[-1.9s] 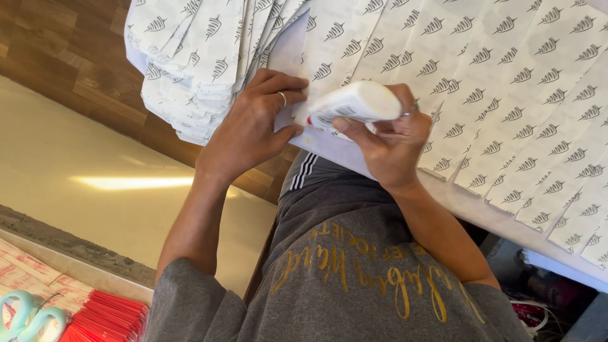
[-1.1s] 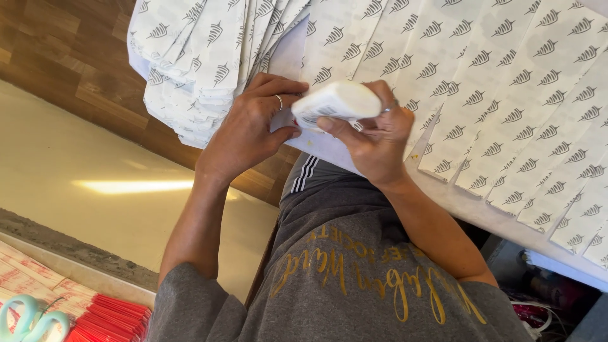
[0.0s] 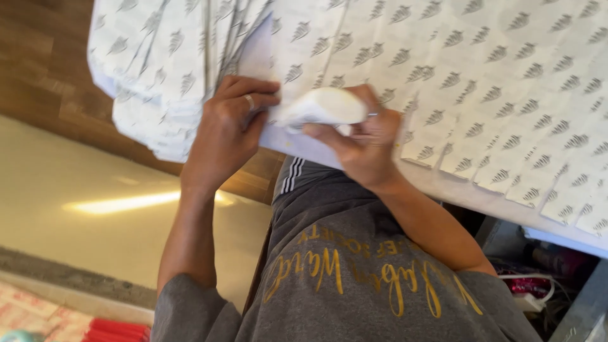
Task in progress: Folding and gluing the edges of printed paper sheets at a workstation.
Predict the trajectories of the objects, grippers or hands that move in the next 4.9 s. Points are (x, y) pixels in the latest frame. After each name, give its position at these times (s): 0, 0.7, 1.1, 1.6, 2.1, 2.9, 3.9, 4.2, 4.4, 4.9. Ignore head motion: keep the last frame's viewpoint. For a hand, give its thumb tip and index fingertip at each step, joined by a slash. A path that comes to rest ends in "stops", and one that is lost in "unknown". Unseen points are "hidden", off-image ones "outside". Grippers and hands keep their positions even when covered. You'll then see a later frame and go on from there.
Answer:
white glue bottle with red nozzle: (321, 110) (597, 175) (551, 185) (491, 172) (499, 175) (524, 176) (513, 174) (516, 178) (510, 176) (513, 174)
left hand: (266, 109)/(279, 103) (368, 117)/(382, 109) (453, 161)/(457, 152) (441, 151)/(451, 151) (431, 141)/(454, 148) (433, 160)/(449, 150) (439, 161)/(450, 149) (443, 164)/(453, 149) (444, 163)/(452, 149) (441, 156)/(451, 148)
right hand: (306, 125)/(329, 101) (568, 183)/outside (529, 189)/(574, 187) (477, 178)/(508, 172) (475, 179)/(507, 169) (496, 180)/(538, 170) (493, 180)/(532, 176) (497, 184)/(536, 178) (491, 182)/(530, 178) (493, 179)/(534, 175)

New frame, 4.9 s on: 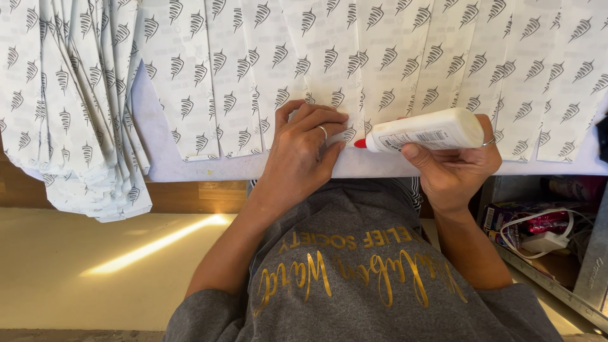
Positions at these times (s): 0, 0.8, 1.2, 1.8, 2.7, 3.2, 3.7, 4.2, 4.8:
white glue bottle with red nozzle: (426, 133) (393, 137) (418, 133) (504, 129) (470, 146) (453, 150) (472, 150) (496, 143) (452, 146)
left hand: (342, 140)/(347, 130) (325, 136)/(345, 130) (326, 134)/(346, 131) (335, 132)/(358, 122) (384, 143)/(393, 132) (381, 136)/(392, 130) (376, 132)/(389, 133) (384, 136)/(397, 134) (389, 138)/(396, 131)
right hand: (408, 144)/(447, 127) (377, 147)/(405, 128) (411, 146)/(443, 127) (486, 144)/(535, 111) (450, 155)/(484, 138) (434, 159)/(466, 143) (458, 158)/(490, 143) (473, 156)/(513, 140) (437, 158)/(468, 144)

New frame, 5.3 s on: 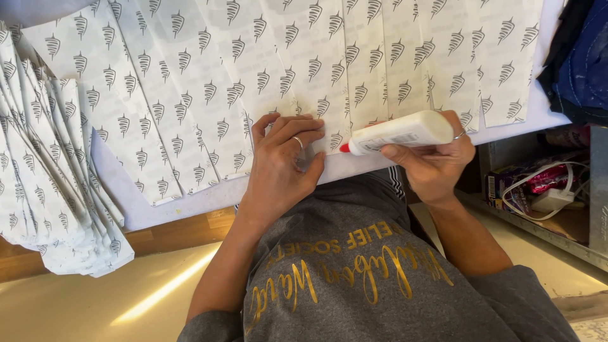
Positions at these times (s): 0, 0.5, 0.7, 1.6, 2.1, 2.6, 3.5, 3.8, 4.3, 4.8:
white glue bottle with red nozzle: (400, 133) (388, 136) (405, 137) outside outside stops
folded white printed paper sheet: (508, 57) (508, 57) (508, 57) (508, 57) (508, 57) (529, 21) (542, 30) (536, 32) (538, 35) (535, 39)
left hand: (321, 152)/(323, 137) (319, 152)/(323, 138) (320, 152)/(324, 137) (312, 145)/(332, 138) (446, 133)/(469, 125) (504, 118)/(523, 101) (532, 118)/(519, 123) (515, 116)/(510, 119) (511, 115)/(509, 116) (513, 117)/(511, 122)
right hand: (392, 147)/(417, 129) (387, 151)/(409, 131) (397, 153)/(424, 131) outside (569, 101)/(598, 80) (547, 113)/(555, 98) (565, 113)/(557, 114) (560, 106)/(562, 111) (556, 105)/(570, 100) (548, 112)/(553, 112)

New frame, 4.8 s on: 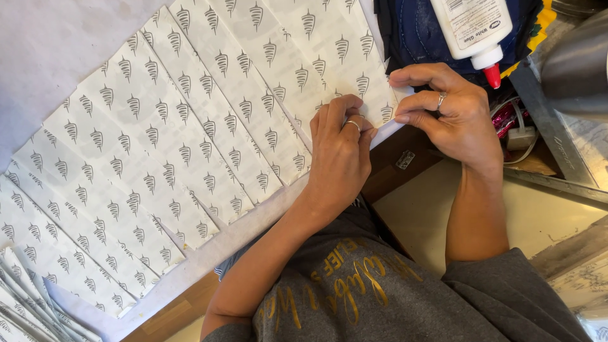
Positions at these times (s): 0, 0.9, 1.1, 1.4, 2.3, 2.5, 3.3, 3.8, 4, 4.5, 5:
folded white printed paper sheet: (351, 49) (351, 49) (351, 51) (351, 50) (352, 49) (357, 49) (362, 56) stops
folded white printed paper sheet: (302, 63) (302, 63) (302, 63) (302, 63) (302, 63) (302, 63) (307, 75) stops
left hand: (366, 127)/(366, 133) (366, 127)/(361, 127) (361, 129)/(364, 121) (372, 126)/(367, 117) (380, 124)/(364, 117) (371, 128)/(364, 116) (320, 158)/(318, 147) (332, 159)/(321, 159) (329, 159)/(321, 160) (318, 160)/(322, 160) (323, 149)/(318, 158)
right hand: (393, 111)/(395, 110) (378, 115)/(401, 99) (391, 102)/(402, 96) (393, 103)/(400, 94) (401, 97)/(401, 91) (403, 98)/(399, 91) (351, 153)/(348, 138) (359, 144)/(355, 144) (357, 147)/(355, 144) (357, 141)/(354, 141) (350, 132)/(354, 137)

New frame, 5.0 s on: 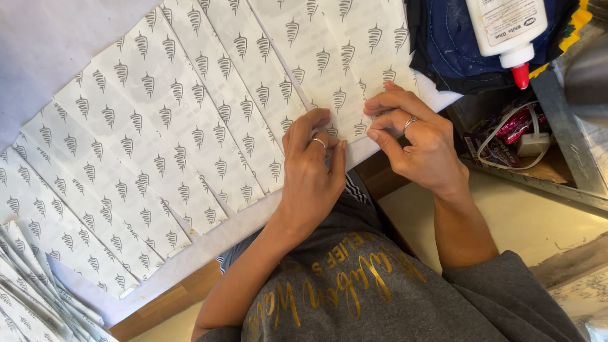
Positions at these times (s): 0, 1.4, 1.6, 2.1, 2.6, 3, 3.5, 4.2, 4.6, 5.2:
folded white printed paper sheet: (269, 76) (269, 76) (269, 76) (272, 91) stops
folded white printed paper sheet: (230, 92) (230, 92) (230, 92) (230, 92) (230, 92) (230, 92) (230, 92) (230, 92) (230, 92) (234, 115)
left hand: (339, 141)/(334, 150) (345, 138)/(334, 123) (345, 136)/(336, 125) (295, 179)/(292, 167) (296, 178)/(294, 175) (295, 179)/(295, 176) (292, 171)/(290, 176) (302, 162)/(286, 158) (293, 169)/(289, 161) (256, 201)/(250, 192)
right hand: (369, 125)/(373, 130) (371, 121)/(362, 116) (366, 123)/(362, 119) (314, 165)/(308, 156) (314, 166)/(310, 158) (317, 160)/(315, 158) (307, 157)/(316, 157) (310, 152)/(309, 148) (300, 158)/(305, 146) (273, 191)/(264, 182)

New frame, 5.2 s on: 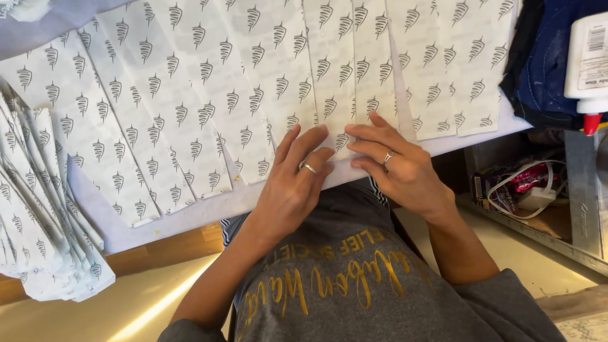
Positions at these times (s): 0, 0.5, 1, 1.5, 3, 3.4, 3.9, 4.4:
folded white printed paper sheet: (333, 74) (331, 74) (330, 74) (331, 76) (328, 77) (327, 76) (317, 84) (313, 84)
left hand: (332, 162)/(331, 150) (328, 159)/(325, 150) (327, 156)/(325, 152) (324, 156)/(322, 155) (331, 148)/(320, 137) (323, 147)/(318, 143) (299, 171)/(307, 160) (272, 174)/(270, 162)
right hand: (350, 157)/(349, 145) (352, 153)/(351, 144) (350, 154)/(348, 150) (350, 154)/(347, 149) (348, 143)/(351, 137) (342, 142)/(351, 137) (337, 144)/(338, 139) (332, 135)/(325, 127)

